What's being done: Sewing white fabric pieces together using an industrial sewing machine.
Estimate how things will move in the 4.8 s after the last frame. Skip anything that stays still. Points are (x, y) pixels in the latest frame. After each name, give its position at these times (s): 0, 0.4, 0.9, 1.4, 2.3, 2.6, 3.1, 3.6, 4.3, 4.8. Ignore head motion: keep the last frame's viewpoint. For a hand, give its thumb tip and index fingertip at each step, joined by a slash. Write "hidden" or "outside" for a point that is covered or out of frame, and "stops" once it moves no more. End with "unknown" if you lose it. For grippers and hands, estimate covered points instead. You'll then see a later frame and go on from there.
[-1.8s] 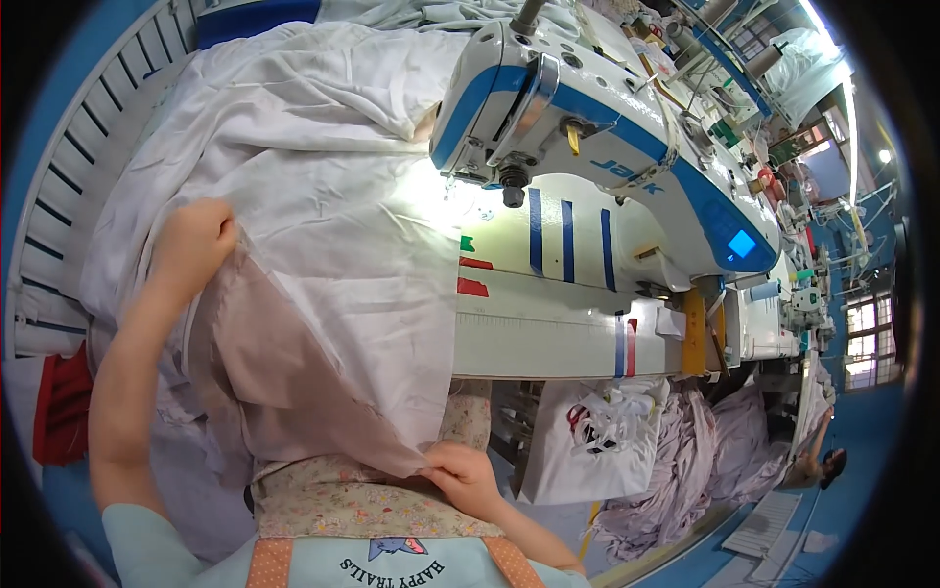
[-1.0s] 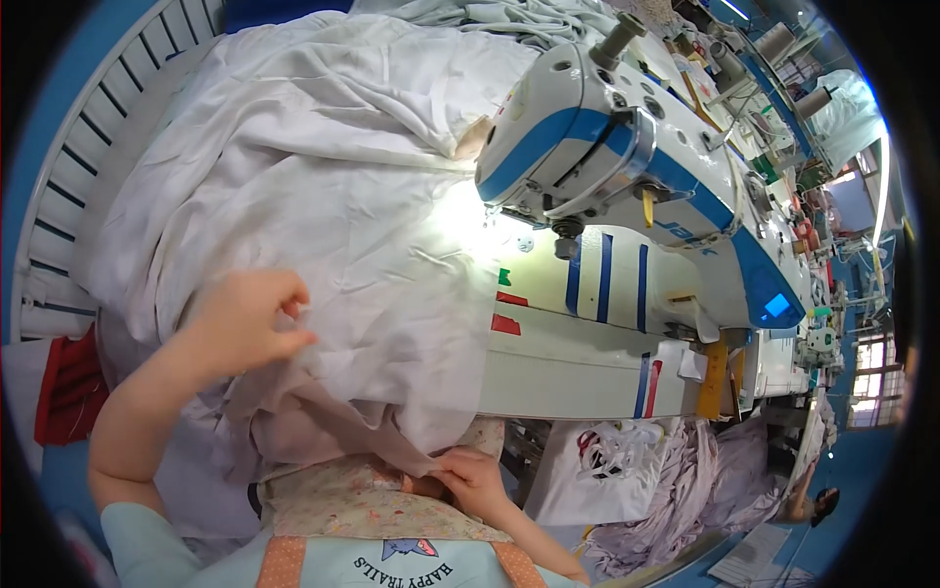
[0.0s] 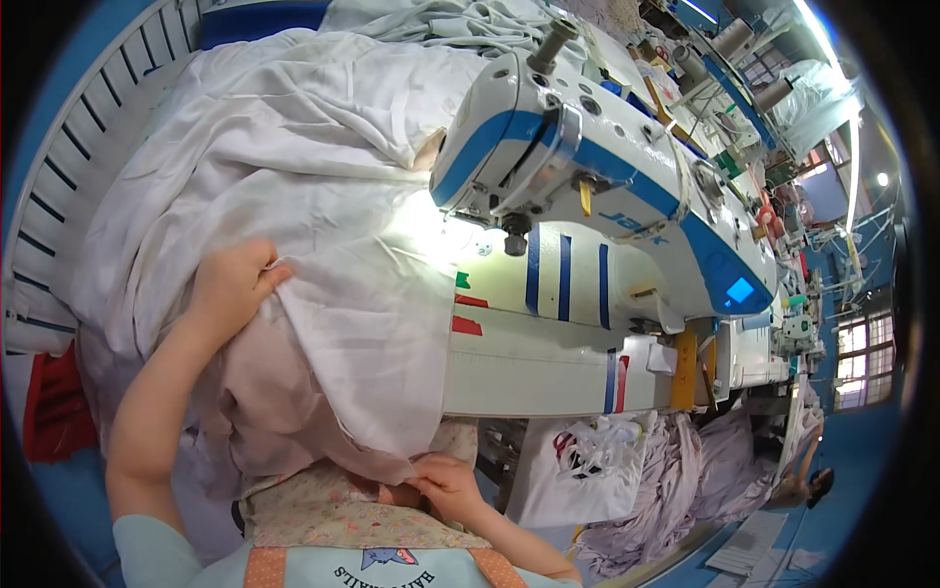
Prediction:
large white fabric with pale pink underside: (286, 235) (298, 224) (295, 212) (310, 198) (239, 199) (272, 125) (248, 141) (234, 149) (156, 198) (152, 222)
left hand: (281, 270)/(265, 267) (299, 217)/(277, 220) (321, 162)/(304, 161) (332, 112)/(319, 111) (126, 136)/(129, 123) (259, 8)/outside (171, 182)/(177, 154) (208, 153)/(213, 135) (167, 330)/(168, 311) (153, 340)/(151, 331)
right hand: (409, 480)/(405, 471) (410, 464)/(406, 453) (421, 438)/(411, 424) (434, 357)/(428, 343) (443, 299)/(442, 297) (438, 307)/(443, 304) (431, 308)/(434, 300) (430, 302)/(431, 293) (263, 289)/(250, 276) (250, 361)/(246, 336)

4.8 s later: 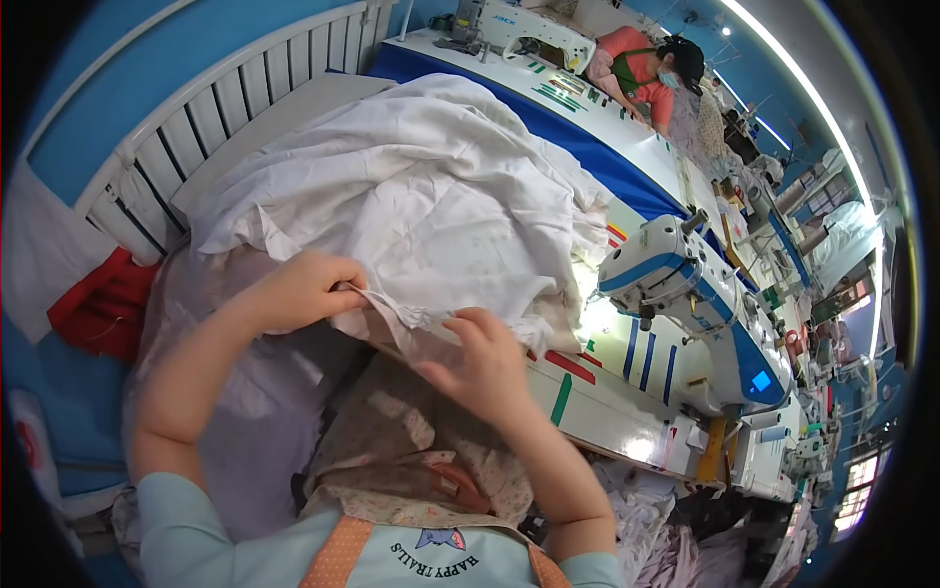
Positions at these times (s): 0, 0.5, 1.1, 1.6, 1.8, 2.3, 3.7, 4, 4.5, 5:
large white fabric with pale pink underside: (404, 213) (409, 213) (452, 232) (459, 237) (458, 246) (456, 294) (453, 280) (458, 312) (447, 307) (434, 269)
left hand: (359, 301)/(355, 294) (311, 288)/(310, 272) (262, 262)/(258, 260) (268, 277)/(260, 277) (266, 283)/(256, 284) (229, 281)/(230, 280) (361, 311)/(365, 311) (375, 312)/(379, 310) (385, 303)/(387, 302) (487, 414)/(504, 398)
right hand: (441, 351)/(451, 331) (530, 353)/(520, 333) (567, 377)/(568, 369) (573, 394)/(580, 389) (568, 406)/(574, 394) (510, 516)/(506, 512) (464, 511)/(463, 506) (464, 542)/(464, 533) (464, 526)/(463, 520) (467, 503)/(468, 500)

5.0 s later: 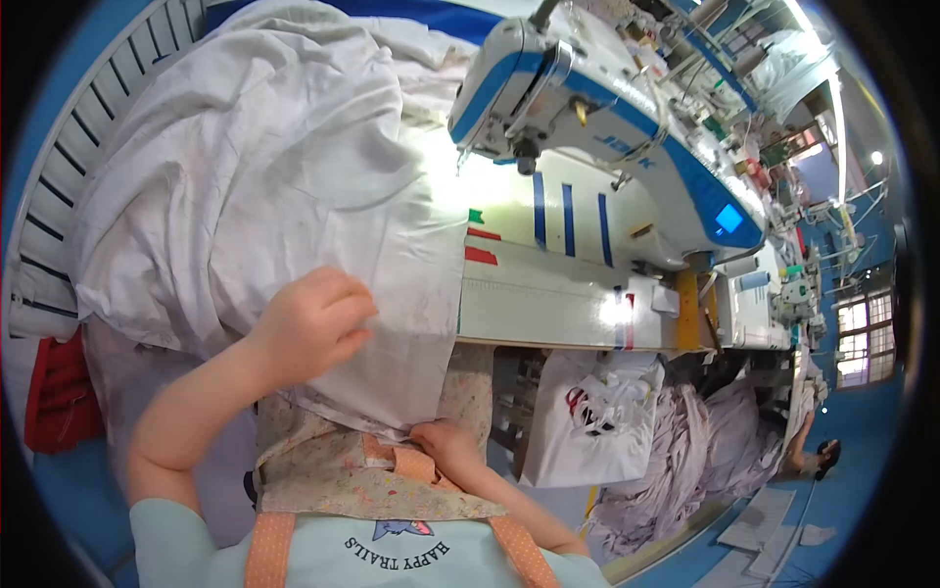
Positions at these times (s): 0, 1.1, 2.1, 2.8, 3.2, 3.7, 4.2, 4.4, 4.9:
large white fabric with pale pink underside: (286, 198) (247, 351) (274, 203) (280, 189) (277, 172) (299, 157) (340, 176) (358, 168) (282, 109)
left hand: (362, 346)/(370, 321) (364, 540)/(382, 544) (219, 266)/(224, 237) (398, 218)/(397, 204) (434, 142)/(437, 137) (453, 134)/(457, 127) (463, 93)/(456, 86) (463, 79)/(456, 73) (455, 55)/(450, 52)
right hand: (416, 442)/(416, 438) (415, 536)/(406, 535) (414, 436)/(409, 431) (417, 420)/(413, 416) (418, 423)/(413, 417) (424, 412)/(419, 402) (423, 397)/(421, 377) (437, 393)/(429, 374) (457, 360)/(440, 344)

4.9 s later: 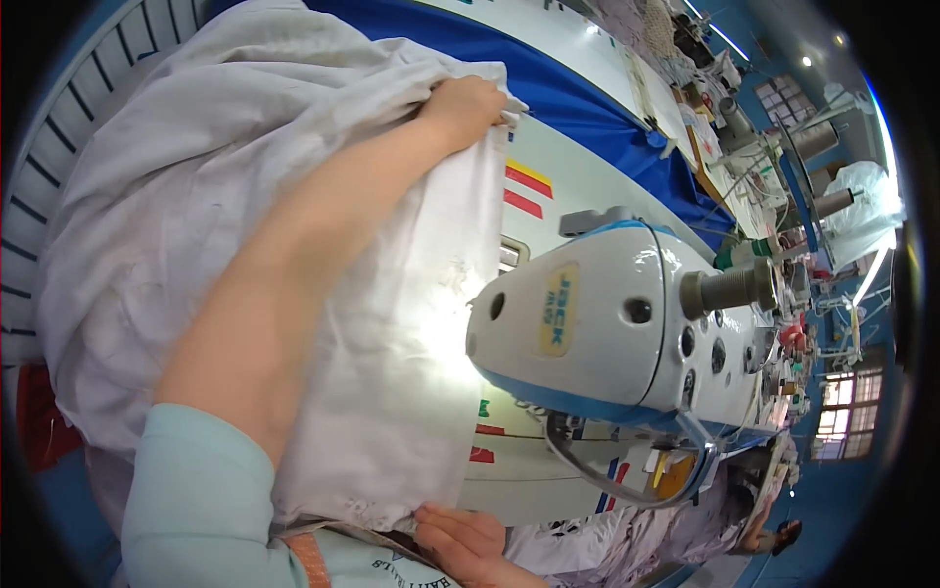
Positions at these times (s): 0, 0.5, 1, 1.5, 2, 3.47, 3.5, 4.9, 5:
large white fabric with pale pink underside: (242, 206) (298, 341) (268, 299) (255, 279) (272, 237) (257, 177) (256, 177) (192, 300) (192, 297)
left hand: (496, 118)/(489, 112) (260, 364)/(267, 313) (332, 323)/(349, 291) (453, 273)/(465, 261) (484, 233)/(487, 226) (490, 149)/(485, 141) (490, 149)/(485, 141) (235, 380)/(213, 326) (243, 374)/(222, 322)
right hand: (437, 546)/(421, 528) (428, 528)/(427, 523) (429, 528)/(423, 520) (438, 531)/(433, 522) (446, 498)/(438, 484) (479, 393)/(462, 382) (478, 393)/(461, 382) (339, 526)/(333, 498) (308, 509)/(311, 474)

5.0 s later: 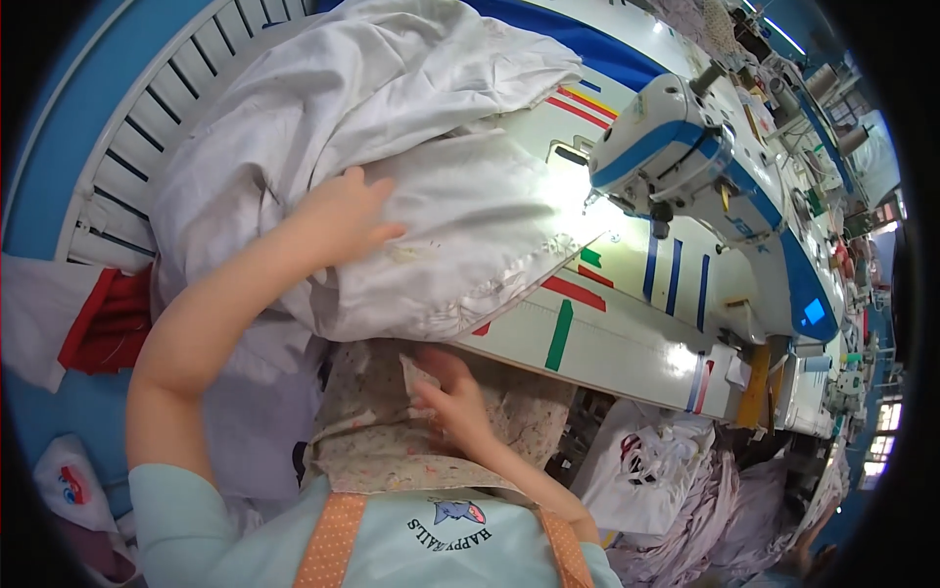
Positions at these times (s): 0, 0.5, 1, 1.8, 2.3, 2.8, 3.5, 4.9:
large white fabric with pale pink underside: (360, 162) (394, 191) (421, 269) (390, 287) (381, 287) (385, 220) (400, 183) (469, 161)
left hand: (392, 228)/(378, 190) (394, 232)/(391, 182) (375, 263)/(381, 219) (450, 504)/(489, 494) (460, 544)/(481, 533) (383, 489)/(408, 478) (525, 301)/(557, 286) (567, 133)/(581, 123)
right hand: (415, 380)/(422, 352) (504, 438)/(498, 407) (498, 488)/(505, 460) (495, 502)/(489, 497) (514, 476)/(505, 468) (496, 451)/(496, 437) (506, 452)/(501, 439) (558, 361)/(552, 346)

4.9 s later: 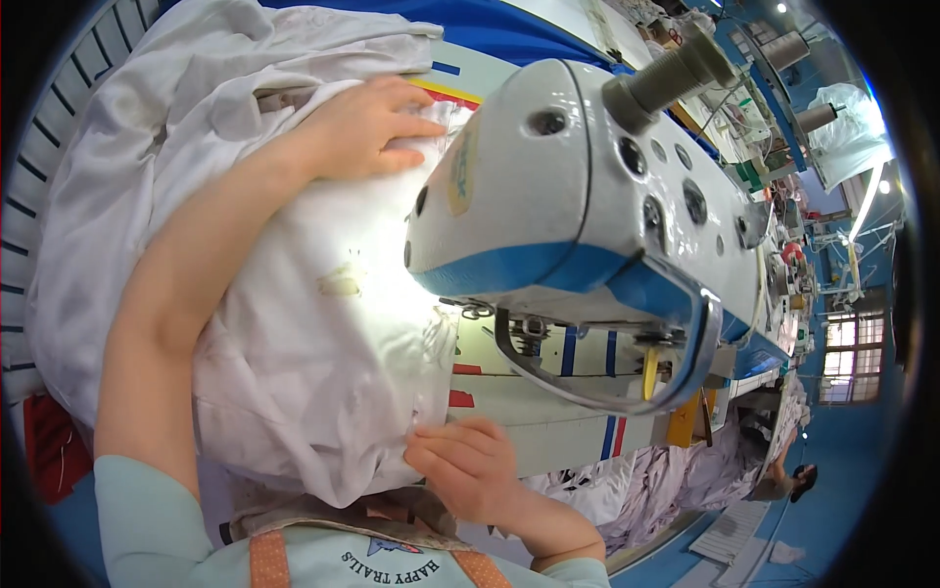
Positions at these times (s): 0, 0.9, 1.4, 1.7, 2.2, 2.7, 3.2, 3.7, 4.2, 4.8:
large white fabric with pale pink underside: (264, 243) (229, 207) (223, 168) (204, 174) (194, 186) (221, 224) (230, 178) stops
left hand: (409, 146)/(429, 126) (418, 174)/(419, 170) (426, 129)/(419, 118) (427, 127)/(420, 117) (423, 126)/(418, 117) (237, 362)/(213, 264) (207, 128)/(207, 115) (361, 322)/(389, 306) (372, 331)/(405, 312) (370, 307)/(398, 292)
right hand: (429, 463)/(416, 454) (431, 445)/(421, 433) (423, 394)/(413, 376) (428, 375)/(416, 366) (431, 361)/(419, 357) (498, 310)/(500, 281) (506, 322)/(521, 292) (452, 336)/(444, 312) (456, 329)/(446, 311) (487, 322)/(482, 303)

